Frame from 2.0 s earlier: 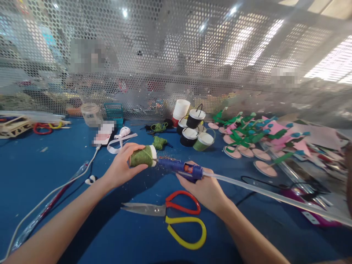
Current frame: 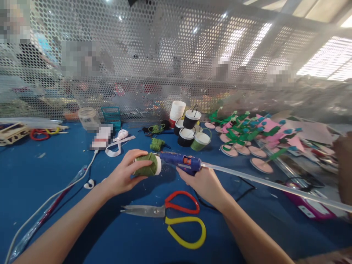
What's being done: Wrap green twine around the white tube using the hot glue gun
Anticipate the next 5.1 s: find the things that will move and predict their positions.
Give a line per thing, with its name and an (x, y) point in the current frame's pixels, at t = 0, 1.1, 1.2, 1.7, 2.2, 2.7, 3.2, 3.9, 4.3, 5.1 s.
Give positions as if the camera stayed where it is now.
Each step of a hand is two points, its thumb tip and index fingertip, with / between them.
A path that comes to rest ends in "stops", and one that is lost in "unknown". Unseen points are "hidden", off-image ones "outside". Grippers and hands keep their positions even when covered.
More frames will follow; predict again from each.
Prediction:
white tube wrapped in green twine: (148, 165) (142, 159) (142, 159) (142, 158) (145, 161) (147, 163) (147, 164) (141, 159) (141, 158) (147, 163)
blue hot glue gun: (183, 161) (180, 169) (180, 169) (181, 169) (184, 163) (183, 161) (183, 160) (181, 168) (184, 164) (177, 160)
left hand: (145, 172)/(152, 164) (143, 167)/(145, 153) (144, 167)/(144, 152) (142, 166)/(144, 152) (144, 170)/(148, 157) (145, 173)/(150, 161) (146, 173)/(151, 160) (144, 167)/(143, 151) (143, 165)/(142, 150) (145, 171)/(151, 159)
right hand: (181, 170)/(175, 171) (180, 174)/(176, 176) (179, 174)/(176, 177) (179, 174)/(179, 179) (180, 170)/(178, 173) (179, 167)/(177, 171) (180, 167)/(177, 171) (178, 173)/(176, 178) (177, 172)/(180, 179) (178, 155)/(177, 157)

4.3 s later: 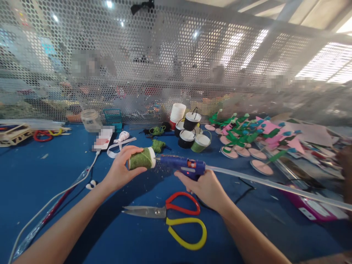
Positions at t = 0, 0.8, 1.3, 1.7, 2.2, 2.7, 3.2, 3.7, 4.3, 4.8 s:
white tube wrapped in green twine: (142, 159) (148, 164) (155, 179) (151, 176) (152, 178) (154, 179) (155, 176) (157, 178) (154, 173) (148, 164)
blue hot glue gun: (185, 165) (178, 161) hidden hidden hidden hidden hidden hidden hidden hidden
left hand: (145, 166)/(144, 151) (147, 171)/(152, 160) (152, 189)/(162, 174) (153, 185)/(152, 164) (154, 186)/(154, 167) (157, 193)/(156, 170) (156, 191)/(156, 168) (156, 193)/(159, 171) (157, 189)/(155, 163) (152, 180)/(147, 154)
right hand: (178, 172)/(181, 179) (179, 156)/(178, 158) (165, 152)/(155, 152) (178, 137)/(172, 142) (178, 133)/(175, 143) (174, 136)/(171, 145) (174, 137)/(172, 146) (170, 141)/(167, 150) (163, 145)/(161, 152) (154, 153)/(161, 163)

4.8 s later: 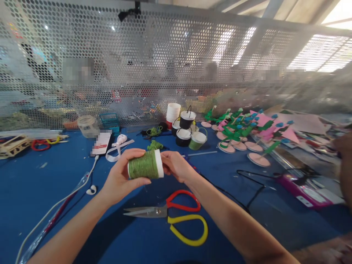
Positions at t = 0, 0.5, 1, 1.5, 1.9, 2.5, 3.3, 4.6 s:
white tube wrapped in green twine: (146, 166) (146, 161) (147, 164) (150, 167) (153, 170) (152, 173) (159, 189) (141, 162)
left hand: (151, 181)/(144, 156) (151, 177)/(143, 152) (149, 175)/(147, 154) (149, 175)/(151, 161) (149, 178)/(155, 164) (150, 182)/(155, 163) (156, 201)/(164, 172) (139, 171)/(140, 152)
right hand: (152, 154)/(160, 164) (157, 159)/(158, 163) (155, 158)/(157, 163) (160, 148)/(162, 152) (159, 152)/(159, 156) (162, 148)/(155, 155) (155, 159)/(149, 161) (183, 158)/(184, 154)

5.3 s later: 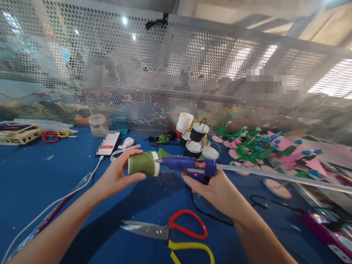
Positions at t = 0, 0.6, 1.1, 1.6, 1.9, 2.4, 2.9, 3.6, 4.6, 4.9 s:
blue hot glue gun: (190, 166) (190, 169) (190, 170) (192, 170) (193, 167) (193, 168) (193, 167) (194, 171) (195, 174) (195, 170)
left hand: (145, 174)/(143, 154) (145, 174)/(143, 153) (144, 174)/(144, 153) (145, 175)/(146, 157) (145, 176)/(149, 160) (143, 177)/(149, 162) (144, 177)/(150, 163) (145, 178)/(148, 159) (145, 176)/(145, 156) (146, 177)/(149, 162)
right hand: (186, 176)/(184, 179) (187, 176)/(185, 179) (187, 176)/(185, 180) (188, 177)/(186, 181) (190, 174)/(187, 178) (190, 174)/(188, 178) (192, 174)/(188, 178) (193, 177)/(190, 182) (194, 179)/(190, 185) (194, 176)/(189, 182)

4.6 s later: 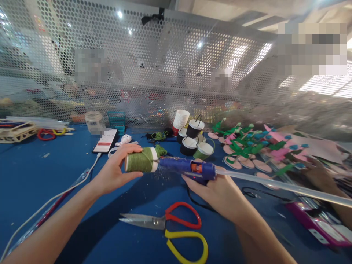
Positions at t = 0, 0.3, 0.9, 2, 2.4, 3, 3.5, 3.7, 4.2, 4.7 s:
white tube wrapped in green twine: (141, 160) (143, 163) (143, 163) (142, 162) (144, 164) (147, 166) (139, 156) (129, 146) (130, 147) (157, 177)
blue hot glue gun: (189, 167) (190, 164) (187, 162) (190, 167) (192, 161) (188, 157) (194, 145) (223, 134) (172, 167) (180, 175)
left hand: (142, 171)/(142, 151) (142, 172)/(145, 157) (141, 172)/(145, 157) (141, 171)/(142, 154) (141, 172)/(145, 158) (143, 174)/(149, 163) (141, 166)/(137, 147) (133, 153)/(125, 137) (135, 155)/(125, 139) (149, 184)/(161, 177)
right hand: (188, 172)/(184, 178) (188, 170)/(184, 175) (187, 168)/(183, 174) (191, 175)/(181, 177) (186, 169)/(182, 172) (184, 167)/(182, 171) (188, 152)/(190, 155) (213, 141)/(221, 147) (171, 170)/(175, 177) (168, 146)/(163, 164)

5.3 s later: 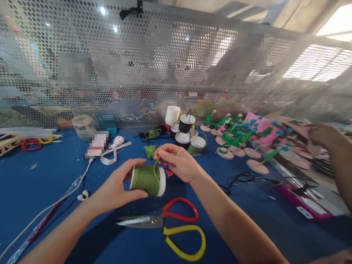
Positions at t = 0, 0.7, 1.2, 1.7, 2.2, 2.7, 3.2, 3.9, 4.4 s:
white tube wrapped in green twine: (149, 180) (147, 183) (149, 182) (149, 178) (150, 176) (142, 166) (140, 165) (144, 176) (149, 184)
left hand: (146, 191)/(146, 162) (147, 190)/(146, 171) (148, 195)/(148, 170) (146, 189)/(148, 170) (147, 187)/(148, 170) (143, 178)/(138, 158) (142, 173)/(138, 156) (146, 185)/(146, 165) (149, 194)/(147, 174)
right hand: (159, 152)/(159, 154) (162, 145)/(164, 147) (153, 152)/(157, 153) (152, 153)/(156, 155) (152, 155)/(155, 157) (152, 160)/(157, 171) (150, 172)/(151, 175) (158, 151)/(148, 160) (163, 147)/(145, 159)

